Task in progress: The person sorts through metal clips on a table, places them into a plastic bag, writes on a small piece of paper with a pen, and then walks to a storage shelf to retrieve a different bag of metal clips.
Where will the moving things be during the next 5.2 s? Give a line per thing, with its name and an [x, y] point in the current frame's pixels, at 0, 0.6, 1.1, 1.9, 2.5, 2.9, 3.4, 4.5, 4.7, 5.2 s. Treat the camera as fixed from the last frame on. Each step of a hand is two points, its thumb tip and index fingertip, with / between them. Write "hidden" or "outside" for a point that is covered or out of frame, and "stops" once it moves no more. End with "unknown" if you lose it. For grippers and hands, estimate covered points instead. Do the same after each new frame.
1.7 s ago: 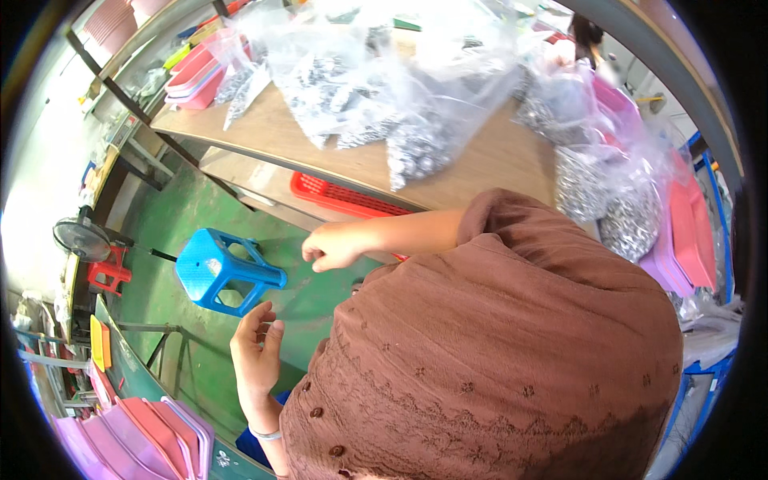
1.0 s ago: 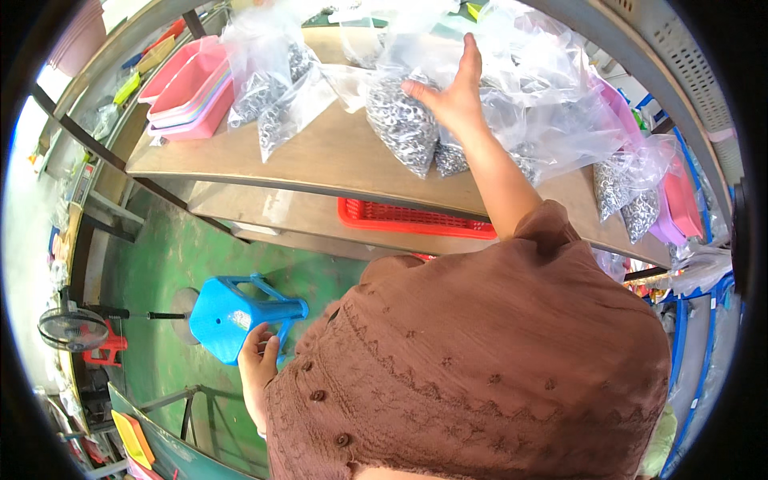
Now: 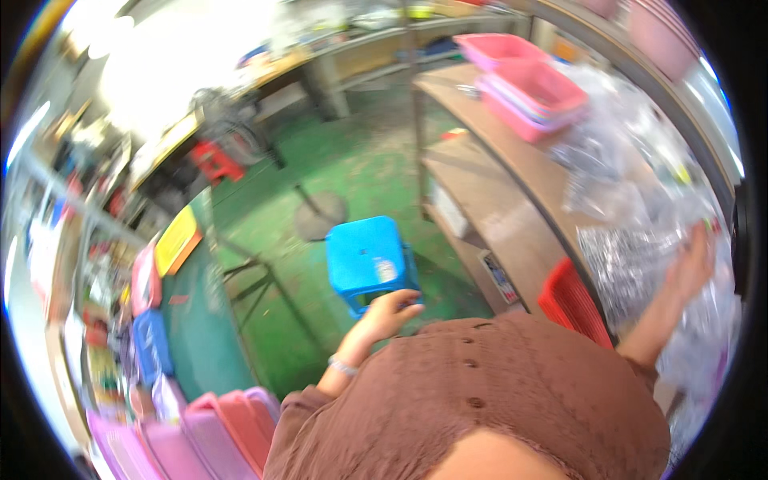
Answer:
clear plastic bag of metal clips: [630, 264] [331, 226] [279, 294] [218, 359] [216, 363] [217, 360] [213, 361] [176, 341] [178, 341] [176, 333]
red pen: hidden [176, 307] [176, 307] [176, 307] [176, 307] [176, 307] [176, 307] [172, 306] [171, 292] [159, 293]
left hand: [419, 309]/[417, 295] [307, 287]/[342, 245] [257, 337]/[266, 298] [209, 377]/[209, 365] [211, 382]/[222, 375] [215, 383]/[218, 373] [203, 382]/[213, 379] [155, 351]/[162, 348] [155, 351]/[162, 348] [138, 334]/[141, 327]
right hand: [689, 220]/[689, 212] [312, 169]/[318, 174] [214, 253]/[217, 257] [241, 292]/[244, 291] [257, 283]/[260, 282] [238, 281]/[239, 283] [195, 334]/[196, 337] [188, 311]/[186, 310] [185, 301]/[185, 302] [192, 316]/[179, 314]

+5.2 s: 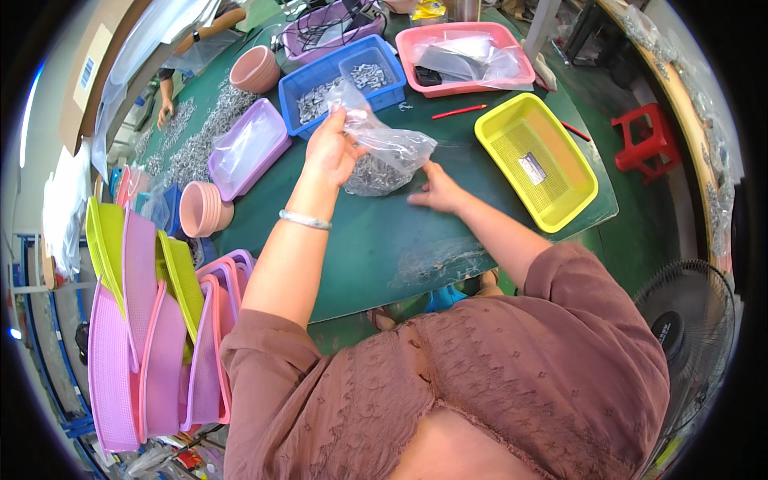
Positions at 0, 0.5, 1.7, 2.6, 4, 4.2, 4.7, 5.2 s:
clear plastic bag of metal clips: [382, 150] [369, 143] [356, 121] [251, 238] [306, 256] [291, 258] [278, 240] [267, 217]
left hand: [338, 106]/[360, 106] [298, 176]/[308, 175] [334, 201]/[325, 185] [245, 246]/[248, 240] [273, 243]/[261, 221] [255, 242]/[248, 226] [289, 236]/[284, 218] [267, 213]/[264, 197]
right hand: [413, 188]/[420, 151] [397, 154]/[393, 141] [409, 87]/[387, 94] [326, 280]/[296, 246] [313, 249]/[308, 248] [336, 258]/[329, 257] [317, 248]/[318, 247] [294, 229]/[273, 225]

